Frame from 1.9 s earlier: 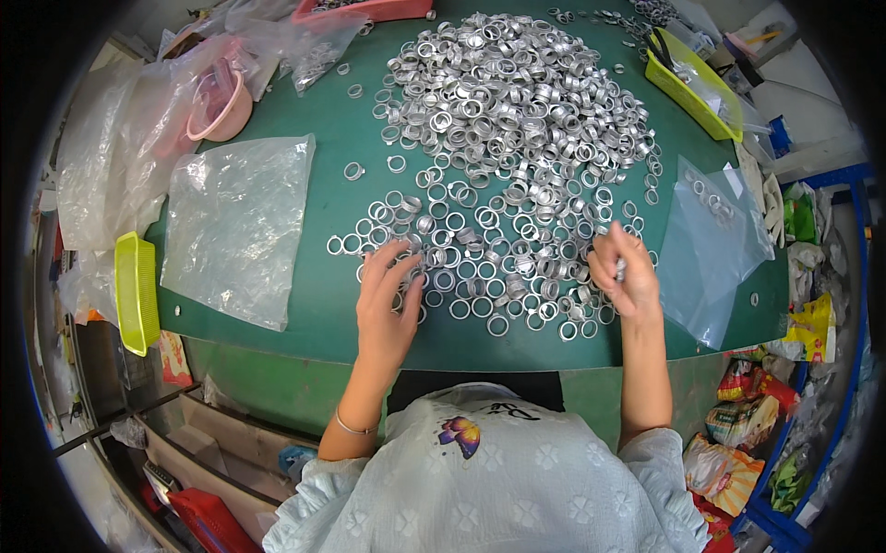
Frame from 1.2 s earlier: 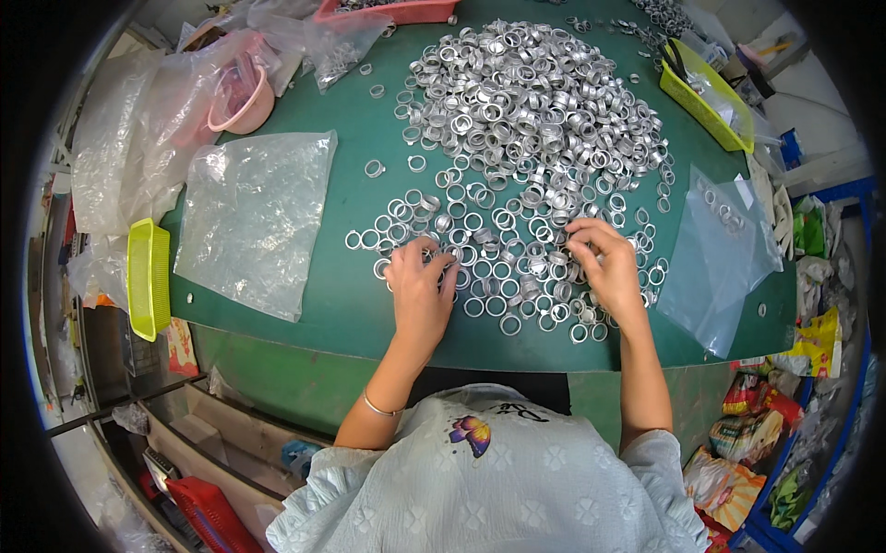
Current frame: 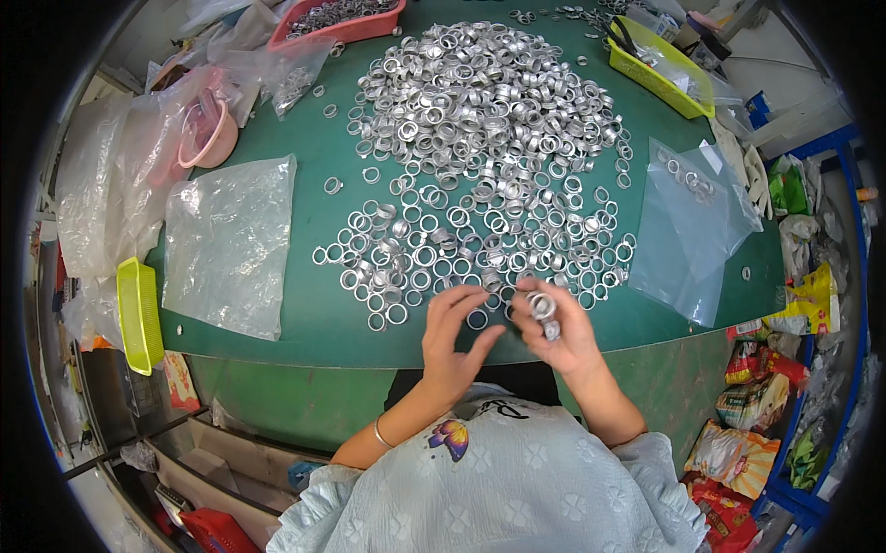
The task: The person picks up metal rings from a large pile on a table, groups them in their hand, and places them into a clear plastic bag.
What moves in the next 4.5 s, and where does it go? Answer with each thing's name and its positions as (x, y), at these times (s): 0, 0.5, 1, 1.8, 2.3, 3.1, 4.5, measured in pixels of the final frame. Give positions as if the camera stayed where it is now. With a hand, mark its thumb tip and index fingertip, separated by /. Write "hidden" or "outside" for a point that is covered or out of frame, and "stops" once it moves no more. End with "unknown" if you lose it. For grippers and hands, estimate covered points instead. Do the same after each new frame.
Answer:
handful of metal rings: (545, 315) (558, 274) (591, 269) (620, 227) (584, 204) (602, 231) (535, 210)
left hand: (493, 324)/(486, 299) (486, 300)/(484, 277) (471, 307)/(474, 288) (442, 309)/(446, 296) stops
right hand: (544, 283)/(524, 286) (541, 268)/(539, 250) (569, 263)/(572, 256) (614, 208)/(609, 205) (560, 207)/(565, 196) (580, 229)/(576, 230) (518, 214)/(525, 202)

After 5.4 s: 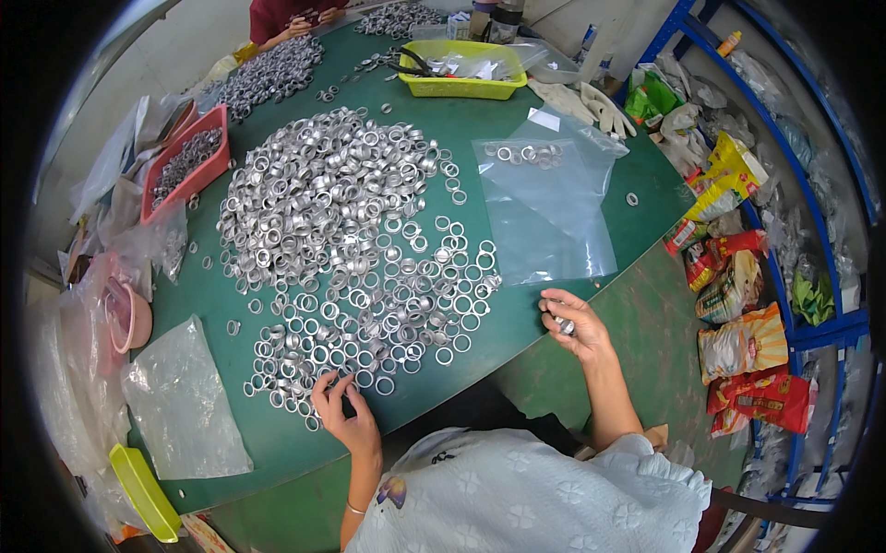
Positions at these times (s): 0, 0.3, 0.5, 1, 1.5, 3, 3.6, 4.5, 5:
handful of metal rings: (563, 325) (564, 291) (552, 297) (557, 253) (525, 175) stops
handful of metal rings: hidden hidden hidden hidden hidden (476, 246) (465, 218) (489, 204) (483, 193)
right hand: (549, 303)/(541, 294) (548, 297)/(540, 280) (543, 302)/(536, 281) (549, 229)/(526, 220) (548, 195)/(550, 177) (480, 253)/(470, 243) (446, 222)/(450, 221) (492, 182)/(486, 196) (461, 198)/(467, 198)

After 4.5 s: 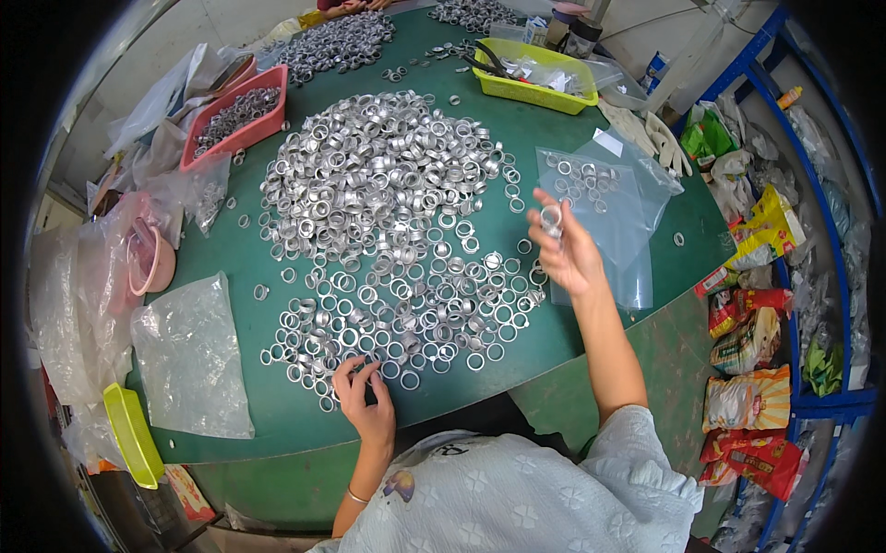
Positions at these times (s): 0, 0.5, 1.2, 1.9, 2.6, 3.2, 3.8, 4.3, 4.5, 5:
handful of metal rings: (551, 220) (540, 205) (539, 168) (526, 242) (519, 217) (531, 236) (518, 175) (590, 311) (607, 334) (623, 278)
right hand: (559, 198)/(549, 211) (518, 206)/(523, 207) (517, 164)/(524, 165) (496, 251)/(498, 241) (507, 222)/(507, 212) (539, 213)/(530, 216) (508, 175)/(513, 173) (593, 288)/(580, 287) (590, 333)/(583, 323) (625, 250)/(626, 234)

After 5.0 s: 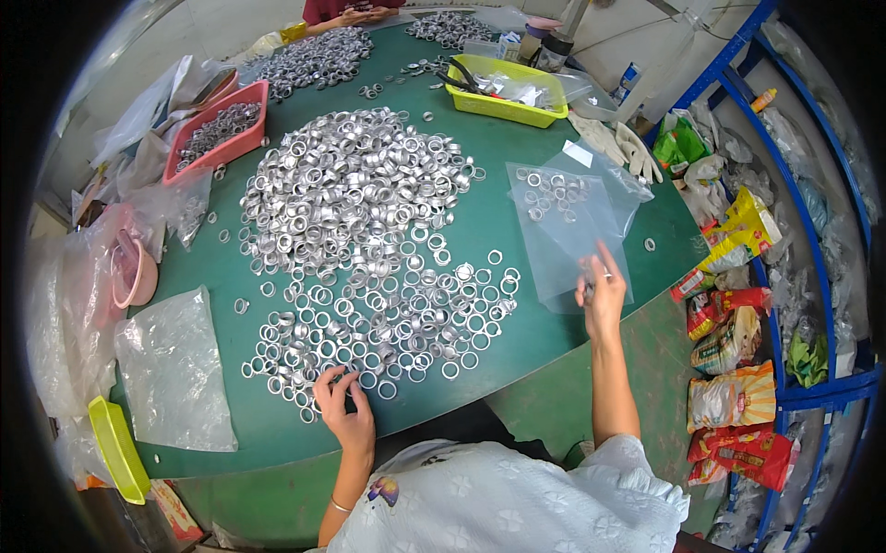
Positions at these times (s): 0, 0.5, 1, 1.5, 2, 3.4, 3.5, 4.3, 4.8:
handful of metal rings: (592, 283) (553, 211) hidden hidden hidden hidden hidden hidden hidden
left hand: (354, 385)/(354, 375) (355, 386)/(356, 376) (357, 385)/(358, 373) (356, 385)/(357, 374) (357, 385)/(358, 374) (330, 398)/(320, 384) (330, 398)/(316, 382) (311, 401)/(287, 382) (283, 412)/(266, 400)
right hand: (594, 257)/(595, 242) (579, 261)/(579, 251) (476, 307)/(473, 295) (489, 314)/(490, 310) (488, 315)/(486, 298) (384, 334)/(385, 323) (388, 332)/(389, 321) (364, 352)/(357, 327) (295, 317)/(293, 311)

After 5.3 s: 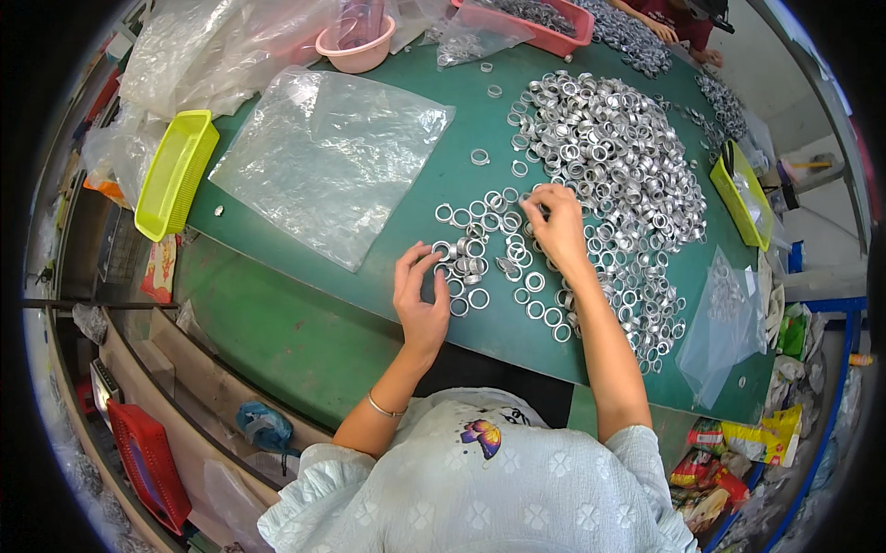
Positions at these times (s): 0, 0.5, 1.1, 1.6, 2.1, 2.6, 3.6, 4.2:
handful of metal rings: hidden hidden (503, 268) (574, 253) (541, 232) (541, 241) (541, 266) (568, 289)
right hand: (526, 205)/(530, 204) (476, 268)/(473, 249) (496, 268)/(496, 262) (573, 252)/(565, 234) (535, 233)/(533, 213) (503, 256)/(490, 234) (532, 255)/(519, 248) (575, 269)/(555, 252)

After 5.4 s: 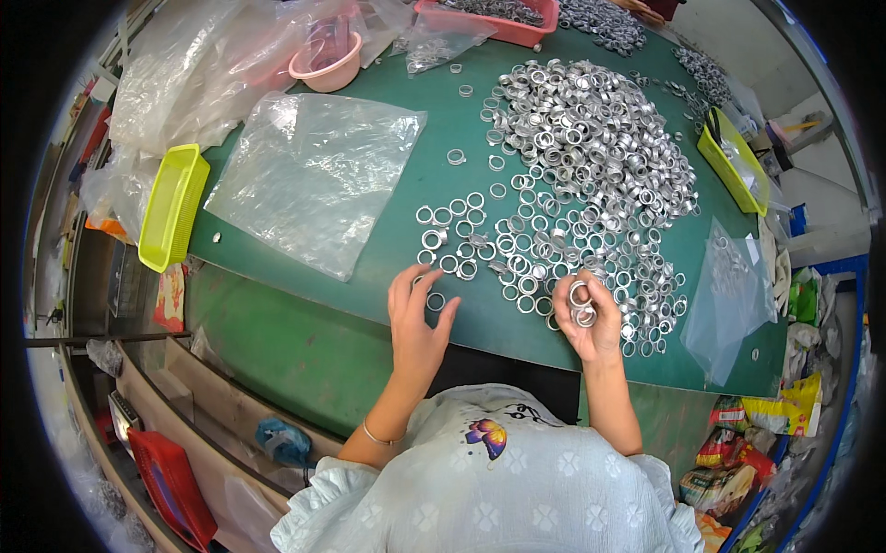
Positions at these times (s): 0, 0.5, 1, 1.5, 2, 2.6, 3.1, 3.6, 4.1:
handful of metal rings: (583, 306) (616, 308) (651, 335) (645, 349) (598, 347) (629, 354) (651, 359) (695, 322) (721, 296)
silver metal ring: hidden hidden (472, 267) (528, 297) (554, 330) hidden hidden hidden hidden
left hand: (455, 305)/(442, 271) (479, 306)/(487, 282) (472, 279)/(475, 260) (519, 302)/(524, 280) (546, 330)/(549, 306) (509, 293)/(516, 266) (544, 322)/(561, 300) (548, 326)/(568, 300) (536, 322)/(555, 296)
right hand: (592, 280)/(583, 296) (631, 269)/(610, 293) (664, 302)/(646, 309) (628, 336)/(627, 331) (576, 344)/(579, 317) (555, 312)/(564, 304) (668, 340)/(662, 330) (698, 355)/(713, 346) (735, 300)/(737, 296)

